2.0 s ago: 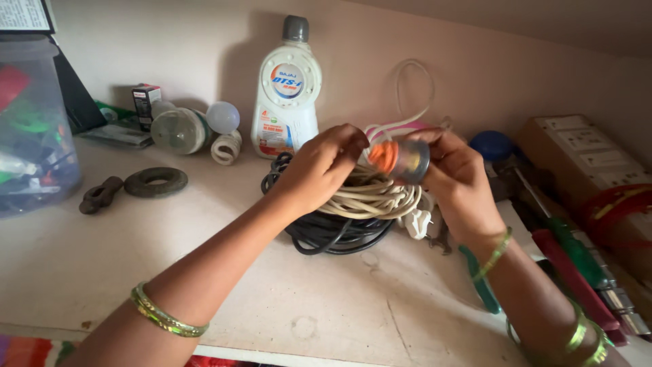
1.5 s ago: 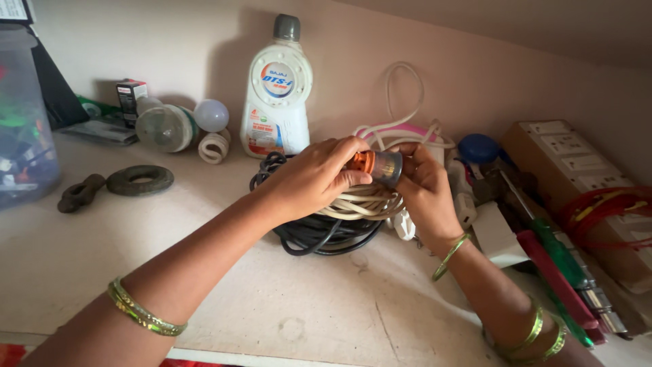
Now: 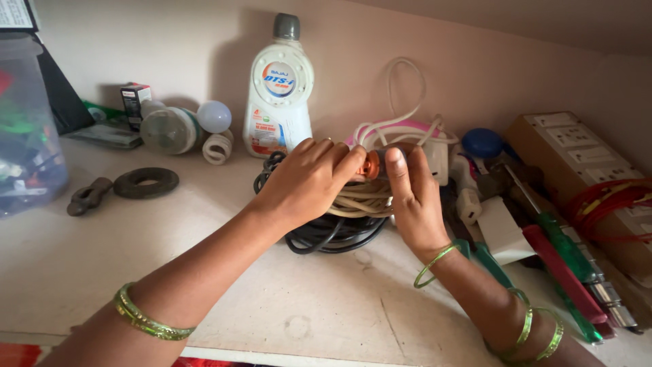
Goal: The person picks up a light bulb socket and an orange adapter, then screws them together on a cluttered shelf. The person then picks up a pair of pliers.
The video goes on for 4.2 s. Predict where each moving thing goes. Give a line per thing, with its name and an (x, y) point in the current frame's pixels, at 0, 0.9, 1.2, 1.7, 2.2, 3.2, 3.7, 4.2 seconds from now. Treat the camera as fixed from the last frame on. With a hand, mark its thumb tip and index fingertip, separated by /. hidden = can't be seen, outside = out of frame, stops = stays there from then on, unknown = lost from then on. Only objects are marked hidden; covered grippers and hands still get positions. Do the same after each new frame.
grey bulb socket with orange adapter: (377, 164) (381, 158) (380, 160) (381, 165) (386, 161) (378, 156) stops
left hand: (357, 174)/(358, 153) (369, 183)/(365, 160) (374, 190)/(371, 159) (381, 198)/(383, 168) (363, 192)/(370, 171) (366, 183)/(363, 149) (352, 172)/(370, 145) (357, 175)/(373, 149)
right hand: (394, 153)/(387, 159) (400, 152)/(377, 136) (402, 152)/(375, 135) (405, 152)/(372, 140) (411, 147)/(380, 133) (395, 158)/(392, 124) (383, 170)/(379, 124) (380, 173)/(376, 130)

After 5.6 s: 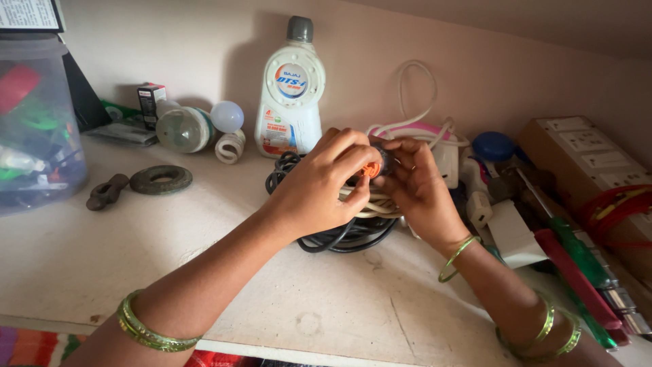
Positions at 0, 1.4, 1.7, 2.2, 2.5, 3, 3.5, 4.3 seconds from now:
grey bulb socket with orange adapter: (377, 161) (363, 166) (357, 163) (362, 161) (365, 165) (360, 157) (358, 169) (368, 167)
left hand: (365, 183)/(375, 161) (360, 187)/(368, 141) (336, 175)/(361, 141) (342, 173)/(362, 143) (341, 174)/(364, 146) (342, 170)/(362, 135) (335, 171)/(361, 150) (346, 175)/(371, 146)
right hand: (381, 182)/(387, 147) (372, 179)/(389, 148) (390, 169)/(407, 141) (372, 180)/(382, 150) (374, 180)/(382, 157) (408, 158)/(421, 146) (392, 170)/(409, 156) (390, 174)/(407, 152)

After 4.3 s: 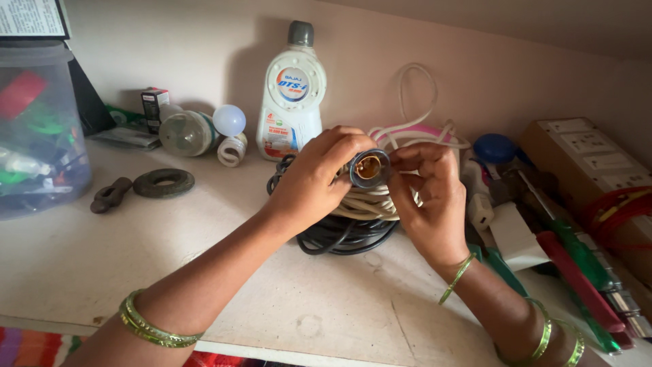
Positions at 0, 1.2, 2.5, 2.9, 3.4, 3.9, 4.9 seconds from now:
grey bulb socket with orange adapter: (368, 168) (371, 154) (363, 155) (365, 163) (358, 165) (369, 159) (369, 156)
left hand: (347, 176)/(371, 148) (371, 181)/(366, 129) (353, 169)/(358, 130) (355, 188)/(378, 129) (346, 175)/(361, 142) (354, 176)/(369, 137) (350, 176)/(364, 135)
right hand: (390, 175)/(407, 153) (391, 174)/(390, 151) (375, 181)/(391, 128) (366, 188)/(388, 156) (363, 191)/(392, 154) (375, 184)/(389, 151) (381, 179)/(397, 150)

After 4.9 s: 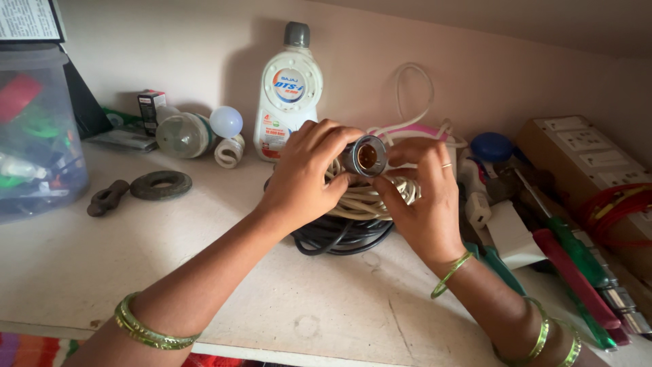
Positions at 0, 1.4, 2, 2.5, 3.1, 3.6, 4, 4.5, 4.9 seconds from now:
grey bulb socket with orange adapter: (365, 156) (369, 166) (368, 161) (377, 162) (373, 163) (375, 165) (375, 167) (373, 167) (378, 161)
left hand: (346, 176)/(360, 135) (349, 181)/(358, 149) (340, 172)/(363, 142) (345, 171)/(369, 142) (344, 174)/(348, 157) (353, 172)/(347, 168) (354, 170)/(340, 174) (352, 165)/(337, 183) (354, 159)/(349, 156)
right hand: (377, 179)/(392, 150) (387, 168)/(383, 148) (370, 179)/(378, 136) (369, 179)/(376, 144) (369, 178)/(381, 146) (373, 183)/(377, 146) (371, 186)/(380, 150) (370, 189)/(381, 151) (373, 183)/(383, 144)

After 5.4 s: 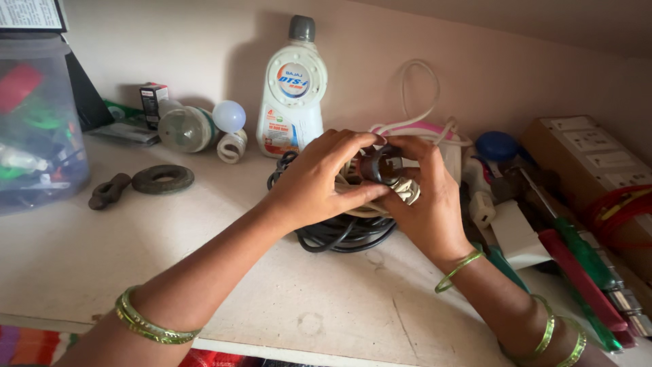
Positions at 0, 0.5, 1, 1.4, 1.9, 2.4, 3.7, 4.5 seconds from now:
grey bulb socket with orange adapter: (381, 165) (360, 145) (367, 156) (365, 158) (366, 159) stops
left hand: (382, 192)/(375, 138) (355, 154)/(353, 120) (362, 149)/(359, 144) (357, 147)/(353, 148) stops
right hand: (380, 189)/(398, 142) (384, 173)/(396, 133) (379, 176)/(384, 149) (377, 174)/(385, 147) (373, 178)/(382, 150) (372, 180)/(382, 148) (371, 180)/(386, 145) (371, 179)/(388, 142)

